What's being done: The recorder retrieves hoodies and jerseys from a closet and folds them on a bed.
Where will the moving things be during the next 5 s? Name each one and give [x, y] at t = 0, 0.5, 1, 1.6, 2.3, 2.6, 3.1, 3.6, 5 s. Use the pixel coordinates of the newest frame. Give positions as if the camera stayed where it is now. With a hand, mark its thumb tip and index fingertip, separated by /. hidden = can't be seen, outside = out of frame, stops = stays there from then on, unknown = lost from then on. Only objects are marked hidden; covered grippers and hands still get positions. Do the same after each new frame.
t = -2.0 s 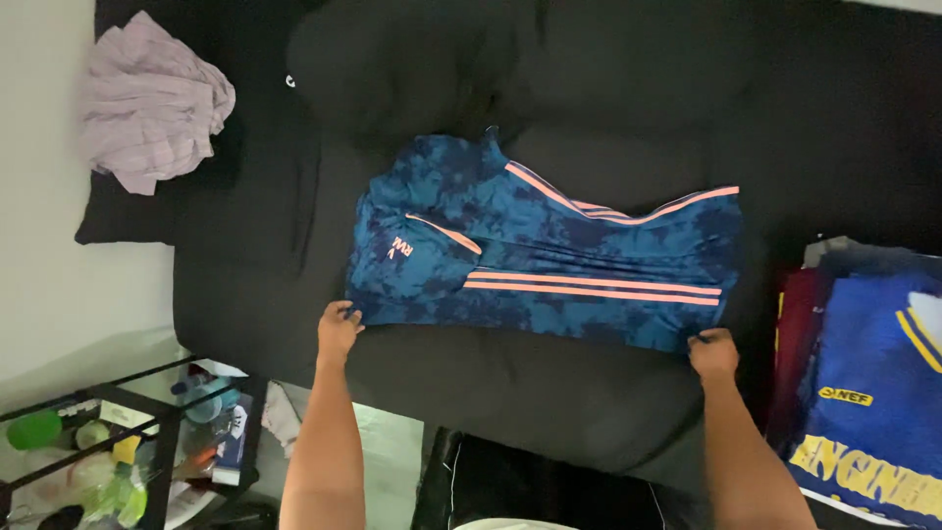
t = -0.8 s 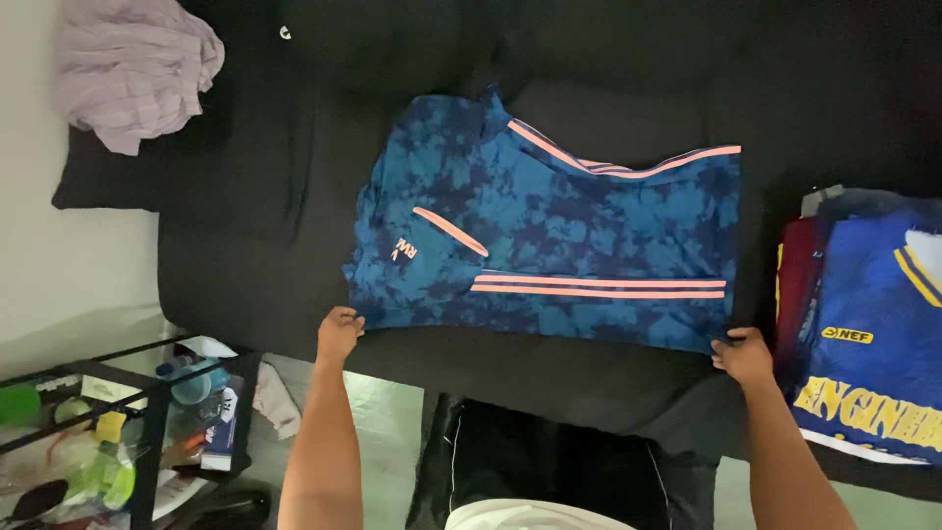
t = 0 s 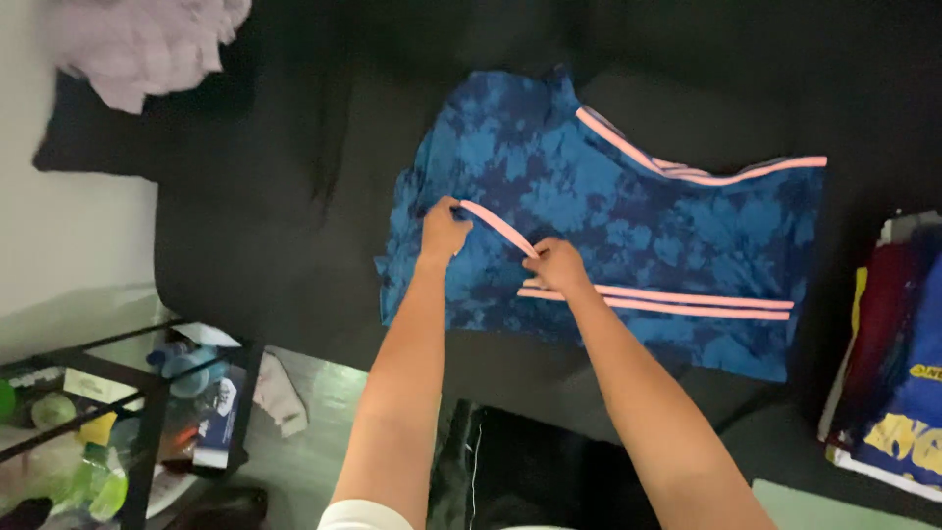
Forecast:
teal Arsenal jersey with pink stripes: [596, 238] [592, 241] [586, 235] [581, 249] [578, 245] [579, 241] [605, 236] [579, 280] [564, 274]
left hand: [468, 222]/[457, 205] [416, 283]/[423, 273] [476, 231]/[465, 199] [485, 226]/[462, 184] [469, 97]/[436, 76] [468, 73]/[457, 75] [437, 90]/[438, 89] [412, 262]/[407, 246] [558, 274]/[550, 244]
right hand: [524, 259]/[538, 250] [528, 297]/[525, 285] [651, 251]/[661, 218] [759, 210]/[780, 158] [750, 206]/[775, 158] [751, 204]/[787, 165] [809, 175]/[817, 172] [767, 320]/[779, 312] [749, 309]/[768, 318]

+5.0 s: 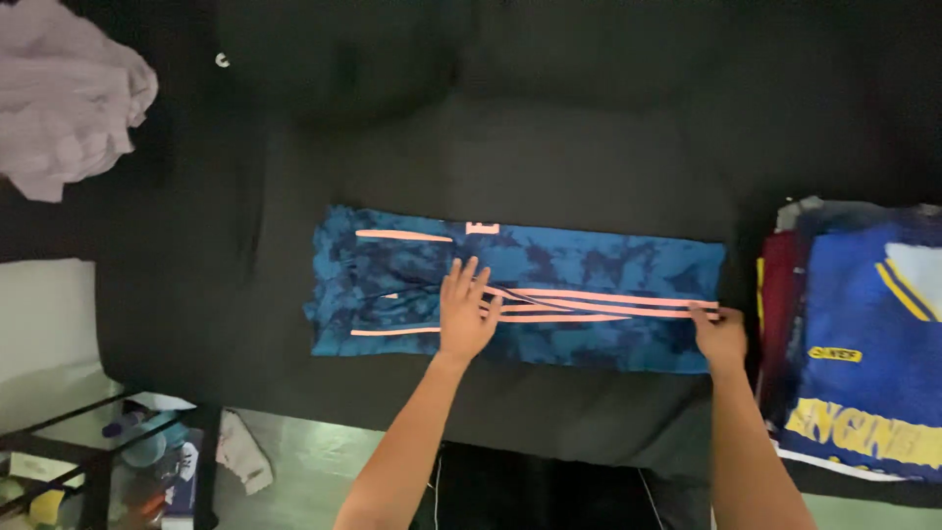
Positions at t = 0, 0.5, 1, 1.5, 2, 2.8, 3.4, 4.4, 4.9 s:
teal Arsenal jersey with pink stripes: [518, 291] [515, 288] [432, 282] [427, 282] [439, 276] [423, 278] [345, 229] [385, 263] [359, 291]
left hand: [497, 298]/[486, 270] [460, 269]/[453, 251] [304, 266]/[346, 253] [348, 283]/[313, 250] [306, 210]/[307, 208] [330, 329]/[312, 319] [287, 220]/[333, 204] [294, 332]/[290, 328] [285, 379]/[280, 380]
right hand: [693, 305]/[713, 311] [672, 293]/[674, 287] [358, 294]/[374, 271] [494, 292]/[533, 279] [500, 293]/[520, 285] [495, 288]/[512, 286] [297, 270]/[284, 223] [402, 349]/[419, 346] [403, 378]/[412, 385]

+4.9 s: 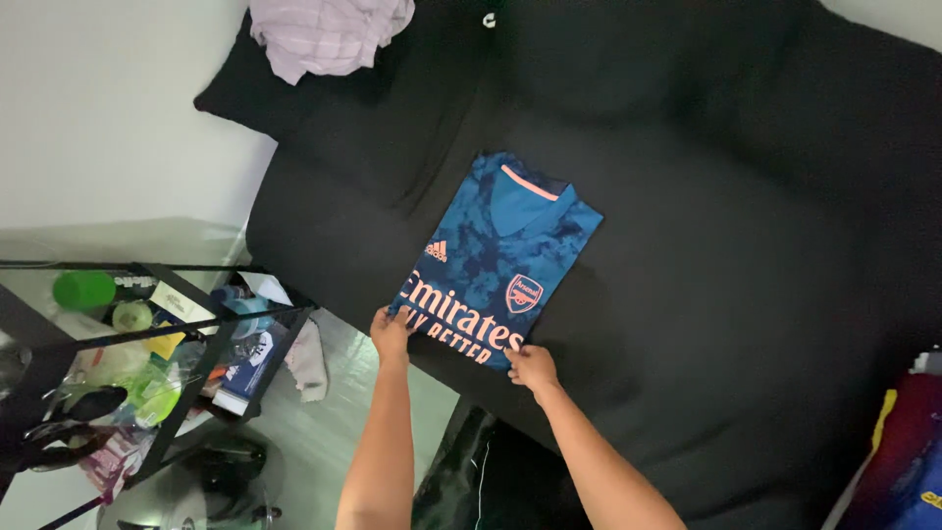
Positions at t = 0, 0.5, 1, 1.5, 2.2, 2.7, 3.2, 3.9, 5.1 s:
royal blue Engineering jersey with yellow trim: [910, 464] [910, 464] [910, 464] [935, 474] outside outside [822, 433] [648, 320] [628, 361]
left hand: [405, 305]/[400, 304] [410, 307]/[386, 302] [841, 420]/[843, 408] [846, 515]/[820, 499] outside/[873, 529] outside [886, 352]/[877, 323] [573, 367]/[575, 363] [628, 268]/[634, 254]
right hand: [505, 350]/[508, 360] [581, 372]/[576, 368] [917, 499]/[908, 490] outside outside outside outside [693, 427]/[686, 421] [724, 393]/[733, 383]

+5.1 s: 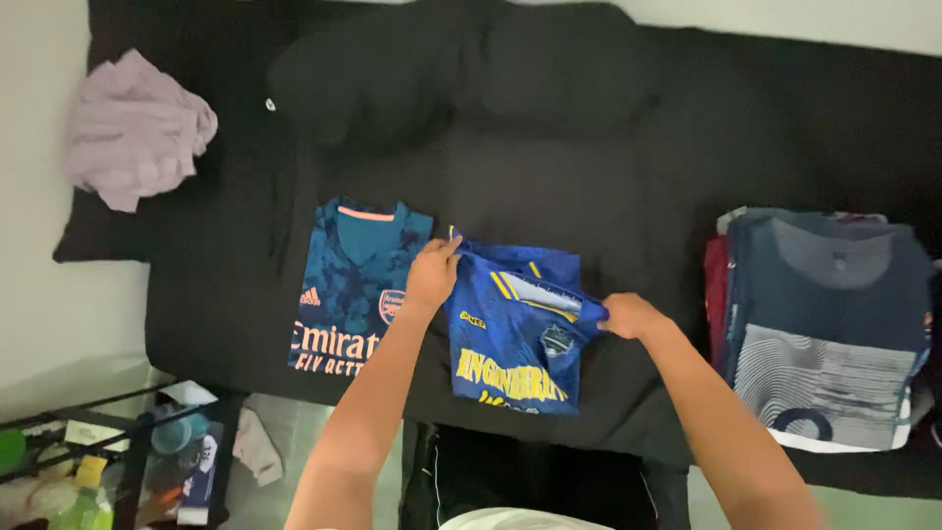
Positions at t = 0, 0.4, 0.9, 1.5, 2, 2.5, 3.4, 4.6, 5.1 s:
royal blue Engineering jersey with yellow trim: [520, 331] [595, 197] [559, 229] [542, 229] [548, 225] [544, 201] [554, 226] [543, 236] [545, 231]
left hand: [458, 254]/[459, 241] [494, 75]/[501, 64] [414, 202]/[439, 190] [465, 347]/[438, 329] [443, 333]/[456, 334] [386, 226]/[400, 222] [372, 335]/[367, 326] [391, 278]/[373, 268] [394, 278]/[382, 265]
right hand: [597, 324]/[604, 313] [825, 154]/[831, 176] [422, 306]/[448, 304] [657, 279]/[639, 275] [672, 236]/[664, 240] [710, 224]/[703, 222] [720, 321]/[720, 308] [675, 295]/[685, 290] [679, 301]/[688, 292]

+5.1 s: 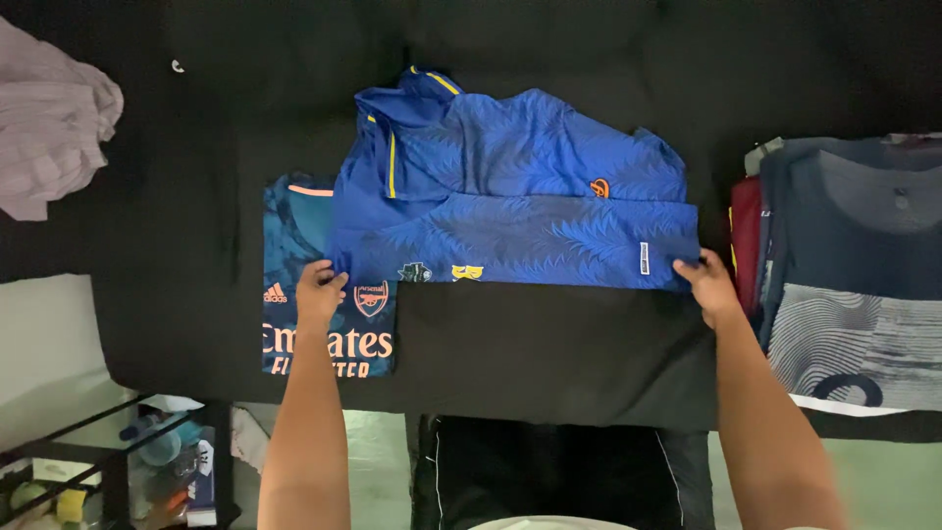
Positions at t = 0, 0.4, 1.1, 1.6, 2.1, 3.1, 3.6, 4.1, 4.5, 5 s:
royal blue Engineering jersey with yellow trim: [512, 199] [507, 200] [502, 227] [506, 244] [501, 237] [516, 225] [516, 221] [506, 224] [501, 229] [506, 238]
left hand: [346, 275]/[331, 262] [320, 272]/[317, 269] [318, 309]/[316, 311] [318, 333]/[313, 331] [359, 259]/[346, 255] [379, 231]/[356, 222] [366, 233]/[365, 221] [404, 278]/[398, 253] [511, 277]/[496, 223] [509, 277]/[495, 223]
right hand: [675, 261]/[684, 248] [684, 283]/[692, 270] [683, 307]/[687, 309] [689, 332]/[694, 344] [472, 301]/[477, 285] [445, 223]/[454, 227] [443, 240]/[444, 231] [517, 250]/[517, 239] [646, 151]/[654, 127] [684, 144]/[691, 138]

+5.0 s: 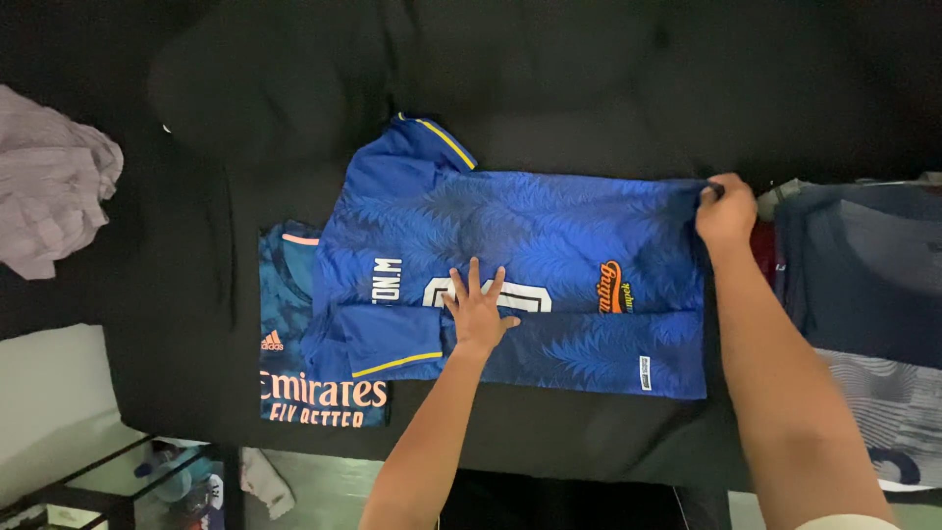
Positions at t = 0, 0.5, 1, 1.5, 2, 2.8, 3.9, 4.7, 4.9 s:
royal blue Engineering jersey with yellow trim: [515, 280] [514, 289] [510, 283] [528, 281] [507, 315] [519, 309] [517, 311] [491, 308] [427, 317]
left hand: [516, 326]/[501, 270] [419, 191]/[401, 183] [399, 134]/[384, 120] [360, 157]/[345, 156] [305, 302]/[303, 276] [353, 312]/[351, 299] [427, 297]/[409, 271] [400, 280]/[399, 258] [327, 279]/[361, 258]
right hand: [704, 188]/[711, 182] [680, 207]/[700, 184] [689, 205]/[711, 183] [691, 200]/[714, 176] [694, 304]/[701, 292] [513, 302]/[516, 288] [693, 309]/[729, 299] [630, 296]/[635, 276] [482, 287]/[500, 258]

